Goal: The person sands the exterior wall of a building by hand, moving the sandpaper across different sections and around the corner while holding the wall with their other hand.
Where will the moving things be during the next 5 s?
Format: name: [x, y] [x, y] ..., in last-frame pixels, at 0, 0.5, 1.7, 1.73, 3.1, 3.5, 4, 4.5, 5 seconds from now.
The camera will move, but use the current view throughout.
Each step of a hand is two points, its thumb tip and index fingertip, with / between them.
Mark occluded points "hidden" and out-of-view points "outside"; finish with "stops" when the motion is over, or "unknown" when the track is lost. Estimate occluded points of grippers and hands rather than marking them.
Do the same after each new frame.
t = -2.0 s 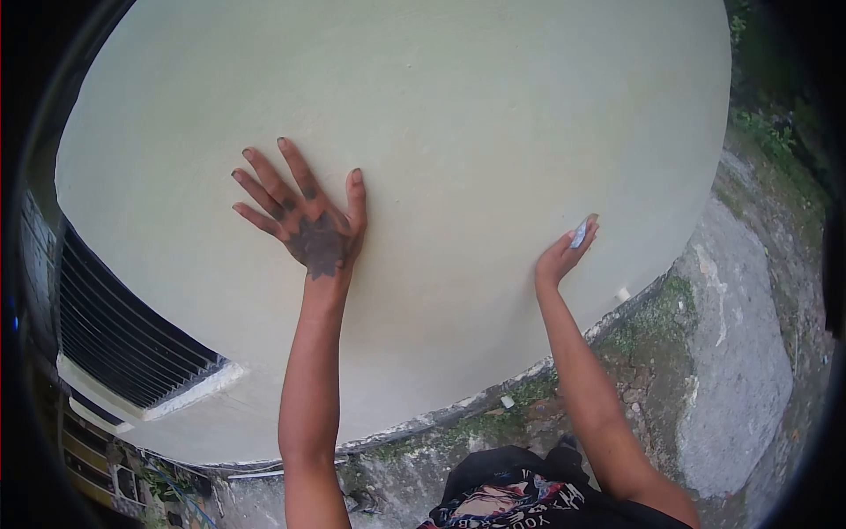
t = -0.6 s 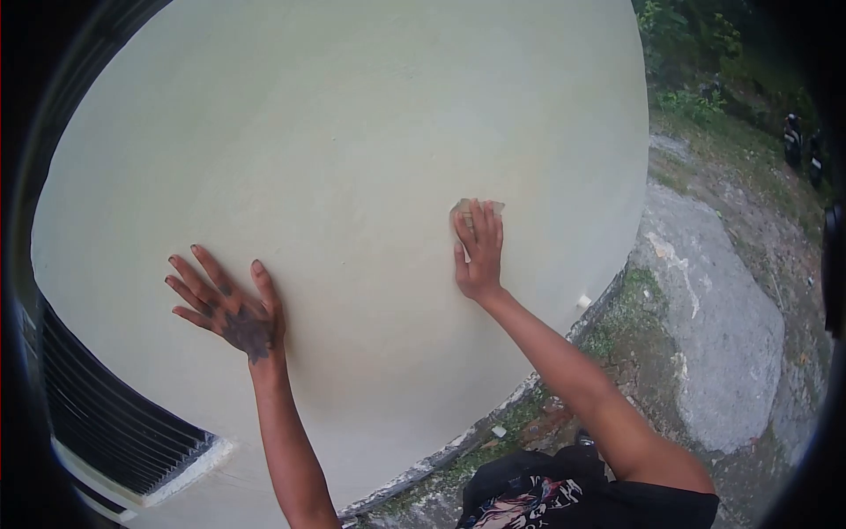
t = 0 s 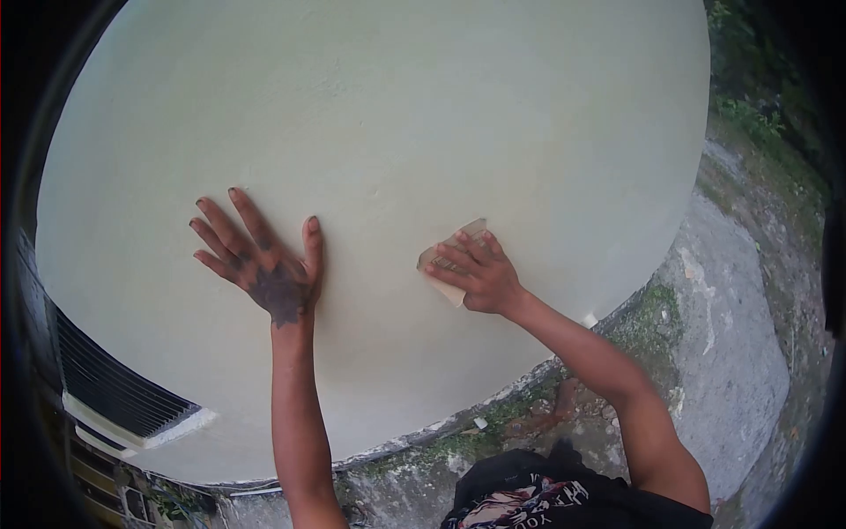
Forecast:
folded sheet of sandpaper: [452, 258] outside [622, 224] [615, 227] outside [639, 156] [658, 113] [687, 40] outside
left hand: [308, 216]/[235, 189] [372, 283]/[337, 249] [458, 115]/[411, 57] [463, 121]/[420, 62] [373, 173]/[295, 141] [541, 25]/outside [633, 82]/[632, 40] outside [487, 144]/[441, 104]
right hand: [462, 265]/[424, 259] [424, 10]/outside [614, 218]/[628, 210] [608, 221]/[623, 212] outside [639, 170]/[627, 161] [657, 121]/[652, 101] [677, 53]/[682, 29] outside

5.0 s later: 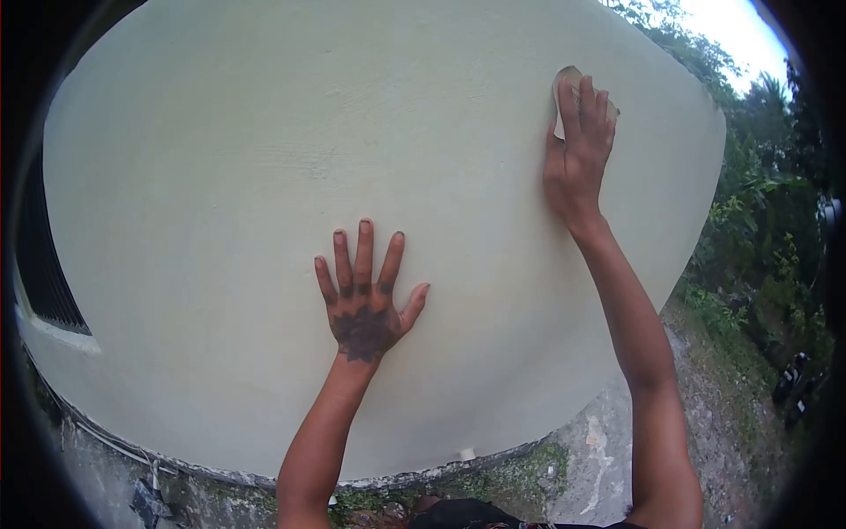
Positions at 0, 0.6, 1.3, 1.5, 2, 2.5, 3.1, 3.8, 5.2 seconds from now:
folded sheet of sandpaper: [576, 99] [371, 55] [675, 186] [640, 284] [681, 234] [656, 168] [597, 228] [703, 195] [687, 260]
left hand: [418, 280]/[395, 232] [374, 352]/[356, 317] [595, 240]/[615, 198] [636, 211]/[655, 173] [616, 274]/[631, 238] [473, 315]/[442, 288] [395, 296]/[334, 284] [650, 256]/[664, 224] [649, 275]/[654, 250]
right hand: [553, 139]/[557, 88] [367, 117]/[325, 74] [647, 213]/[668, 184] [627, 300]/[643, 273] [663, 254]/[677, 228] [635, 195]/[646, 157] [596, 254]/[586, 240] [689, 217]/[704, 195] [685, 264]/[687, 253]

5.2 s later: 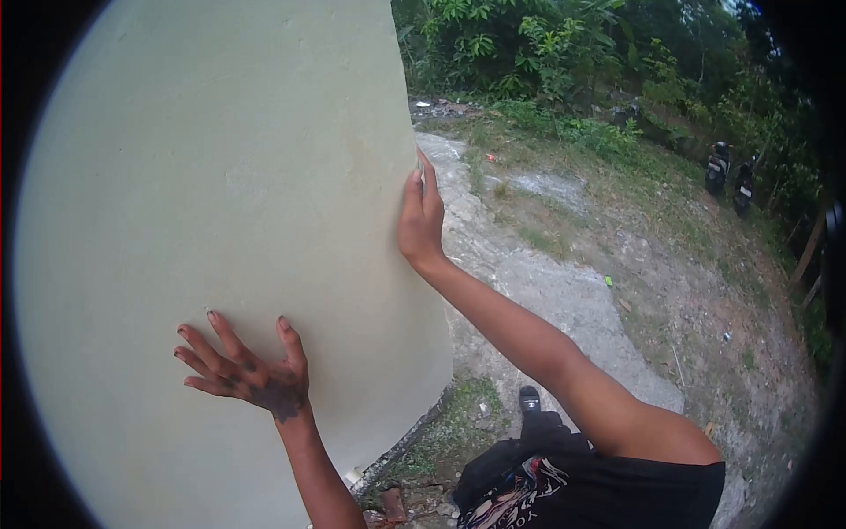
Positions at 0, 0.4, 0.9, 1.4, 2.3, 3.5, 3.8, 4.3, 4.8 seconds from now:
folded sheet of sandpaper: [420, 169] [440, 276] [436, 261] [429, 237] [363, 177] [305, 37] [344, 151] [285, 127] [271, 92]
left hand: [271, 318]/[209, 310] [379, 192]/[329, 163] [414, 206]/[377, 186] [417, 236]/[369, 243] [415, 155]/[370, 175] [405, 149]/[368, 165] [398, 156]/[396, 137] [345, 153]/[333, 143] [316, 109]/[303, 99]
right hand: [413, 184]/[418, 155] [441, 285]/[434, 256] [443, 264]/[421, 256] [435, 238]/[407, 225] [368, 184]/[344, 169] [308, 59]/[302, 31] [347, 169]/[334, 142] [286, 132]/[277, 123] [273, 94]/[264, 88]

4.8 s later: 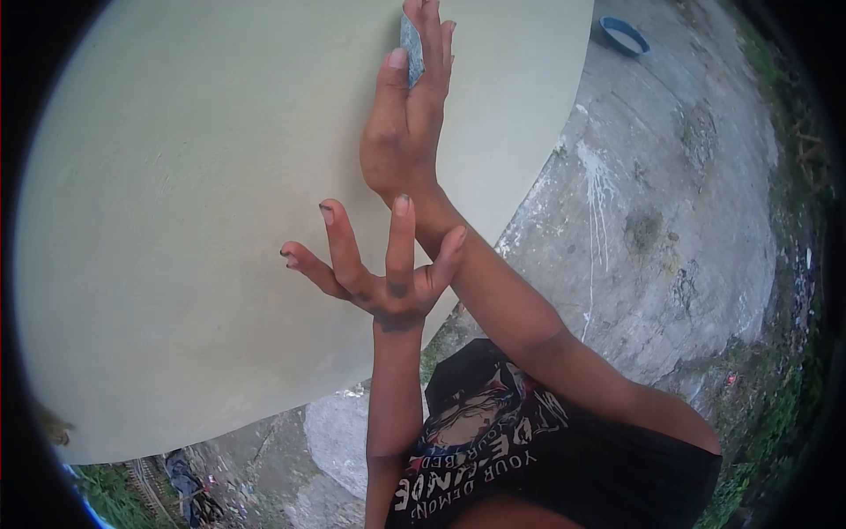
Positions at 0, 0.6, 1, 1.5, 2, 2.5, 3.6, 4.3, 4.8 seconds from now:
folded sheet of sandpaper: [414, 42] [170, 369] [63, 353] [214, 375] outside outside outside outside outside
left hand: [454, 233]/[390, 204] [272, 475]/[246, 488] [231, 448]/[212, 425] [235, 437]/[219, 424] [235, 178]/[117, 187] [270, 153]/[165, 152] [489, 11]/outside [458, 36]/outside [267, 269]/[191, 317]
right hand: [394, 66]/[415, 8] [209, 362]/[143, 394] [116, 326]/[55, 394] [253, 361]/[211, 416] outside [498, 9]/outside outside outside outside

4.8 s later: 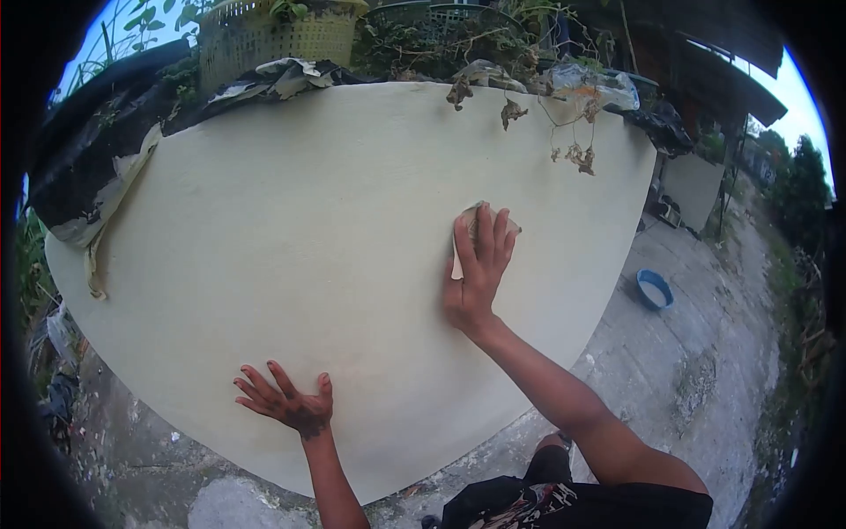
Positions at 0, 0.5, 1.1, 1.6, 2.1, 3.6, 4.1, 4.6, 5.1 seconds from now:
folded sheet of sandpaper: [477, 234] [426, 303] [581, 233] [581, 316] [542, 148] [534, 338] [517, 255] [549, 238] [437, 194]
left hand: [324, 372]/[267, 359] [323, 365]/[271, 354] [499, 294]/[501, 258] [533, 296]/[550, 264] [352, 330]/[308, 297] [392, 300]/[341, 266] [450, 363]/[453, 334] [435, 340]/[415, 315] [302, 388]/[255, 377]
right hand: [459, 261]/[460, 219] [430, 317]/[396, 298] [567, 248]/[577, 221] [578, 311]/[586, 305] [517, 181]/[532, 133] [533, 330]/[549, 322] [505, 283]/[510, 242] [532, 266]/[539, 230] [419, 237]/[401, 187]

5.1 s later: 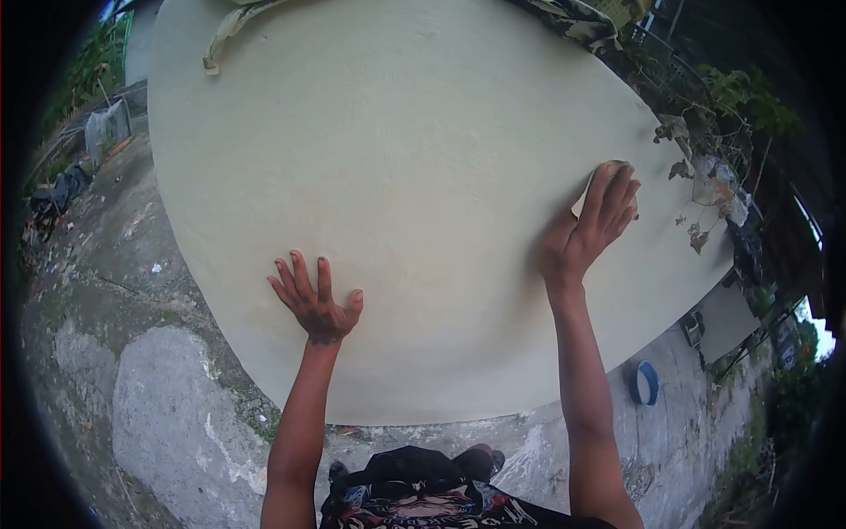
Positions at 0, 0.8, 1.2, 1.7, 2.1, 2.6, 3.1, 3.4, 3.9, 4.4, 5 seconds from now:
folded sheet of sandpaper: [604, 190] [406, 289] [650, 235] [702, 270] [675, 316] [607, 356] [653, 275] [603, 254] [608, 263] [662, 319] hidden
left hand: [359, 284]/[320, 248] [350, 275]/[307, 236] [493, 300]/[500, 258] [596, 302]/[625, 277] [596, 302]/[622, 274] [560, 305]/[588, 278] [418, 284]/[421, 242] [401, 298]/[387, 260] [508, 311]/[519, 278] [541, 308]/[546, 271] [505, 326]/[519, 293]
right hand: [563, 213]/[585, 165] [410, 303]/[377, 279] [608, 245]/[647, 216] [686, 266]/[706, 259] [675, 313]/[682, 315] [612, 349]/[613, 354] [645, 273]/[664, 272] [569, 266]/[600, 239] [590, 282]/[586, 255] [654, 315]/[669, 312] [578, 332]/[599, 334]

